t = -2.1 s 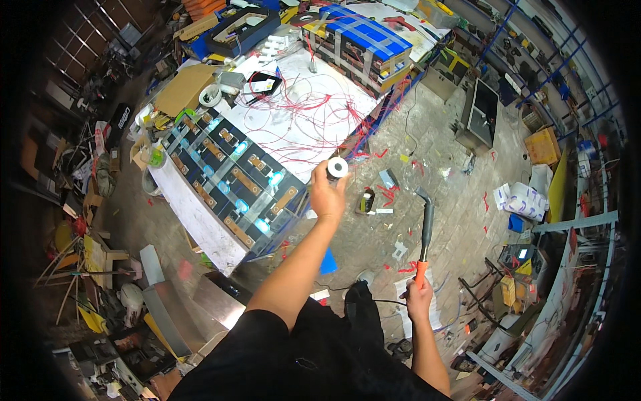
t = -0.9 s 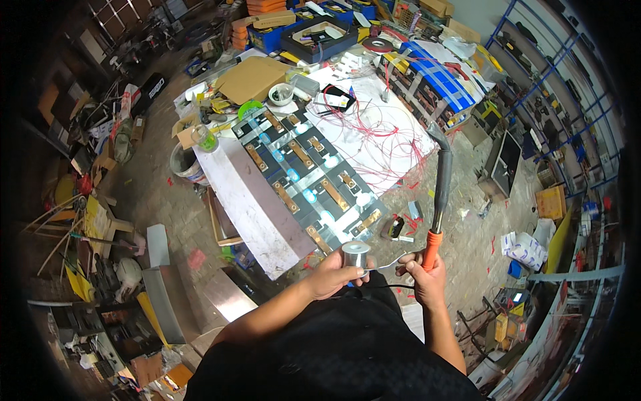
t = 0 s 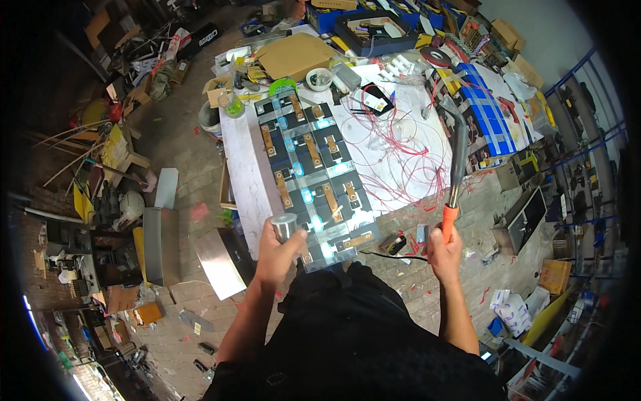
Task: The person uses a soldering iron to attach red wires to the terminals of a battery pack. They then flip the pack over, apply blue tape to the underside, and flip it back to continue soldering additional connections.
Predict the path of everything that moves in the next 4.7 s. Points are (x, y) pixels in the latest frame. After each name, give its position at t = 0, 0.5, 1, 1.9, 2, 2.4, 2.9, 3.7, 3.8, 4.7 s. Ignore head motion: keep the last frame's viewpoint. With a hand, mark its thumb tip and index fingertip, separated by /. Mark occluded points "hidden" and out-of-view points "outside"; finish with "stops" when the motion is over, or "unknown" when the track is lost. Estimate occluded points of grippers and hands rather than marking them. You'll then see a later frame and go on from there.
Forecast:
soldering iron with orange handle: (455, 185) (389, 181) (383, 170) stops
spool of solder wire: (284, 227) (284, 163) (292, 155) (294, 151) (295, 152) (295, 152) (295, 152) (296, 152) (296, 152) (273, 202)
left hand: (303, 232)/(294, 220) (300, 167)/(288, 162) (309, 157)/(293, 155) stops
right hand: (433, 226)/(433, 233) (403, 205)/(406, 221) (399, 183)/(402, 202) (400, 180)/(407, 196) stops

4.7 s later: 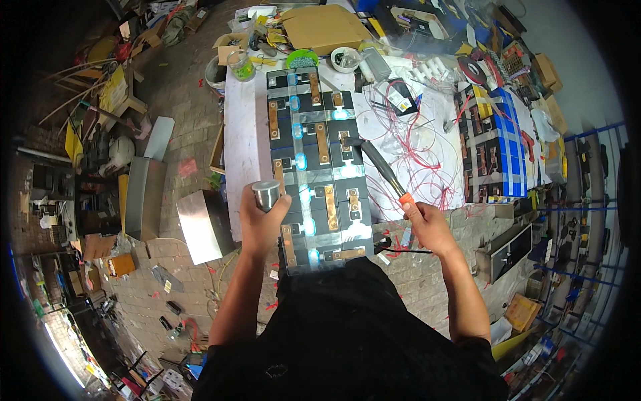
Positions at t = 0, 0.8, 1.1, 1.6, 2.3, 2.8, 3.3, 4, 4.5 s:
soldering iron with orange handle: (393, 180) (407, 158) (406, 144) (406, 133) (406, 127) stops
spool of solder wire: (266, 194) (255, 219) (256, 236) (283, 192) (305, 146) (308, 144) (309, 142) (290, 158) (247, 231)
left hand: (285, 198)/(272, 190) (273, 223)/(259, 214) (273, 240)/(258, 226) (302, 195)/(285, 185) (323, 153)/(300, 145) (325, 149)/(303, 143) (326, 147)/(304, 141) (310, 159)/(289, 153) (267, 228)/(250, 223)
right hand: (407, 205)/(411, 221) (426, 180)/(434, 184) (430, 161)/(439, 166) (430, 149)/(432, 150) (430, 141)/(434, 141) (428, 136)/(431, 133) stops

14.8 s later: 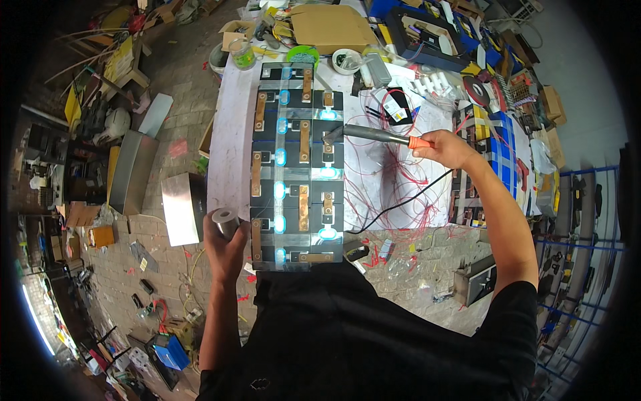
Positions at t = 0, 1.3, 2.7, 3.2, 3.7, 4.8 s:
spool of solder wire: (226, 223) (227, 221) (293, 150) (204, 207) (200, 236) (206, 229)
left hand: (244, 224)/(230, 215) (245, 223)/(231, 212) (309, 155)/(288, 145) (220, 201)/(211, 200) (213, 231)/(204, 228) (221, 225)/(212, 221)
right hand: (415, 155)/(421, 151) (415, 157)/(423, 159) (414, 157)/(422, 158) (414, 157)/(423, 158) (416, 155)/(426, 159) (417, 159)/(427, 163)

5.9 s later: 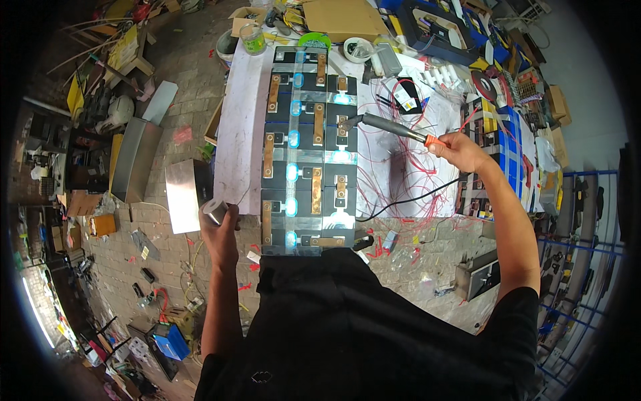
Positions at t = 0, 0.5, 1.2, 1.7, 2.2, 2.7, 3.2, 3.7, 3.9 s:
soldering iron with orange handle: (409, 132) (409, 134) (408, 177) (389, 243) (370, 253) (354, 258) (344, 258) stops
spool of solder wire: (216, 211) (217, 209) (246, 201) (301, 184) (313, 181) (314, 178) (316, 176) stops
left hand: (233, 207)/(223, 202) (233, 206)/(222, 201) (265, 209)/(250, 193) (310, 198)/(300, 173) (318, 197)/(309, 170) (319, 194)/(311, 163) (320, 191)/(314, 163) stops
right hand: (430, 150)/(437, 156) (429, 151)/(440, 160) (424, 205)/(423, 218) (392, 270)/(391, 281) (369, 283)/(365, 292) (344, 290)/(343, 298) (329, 289)/(329, 297) stops

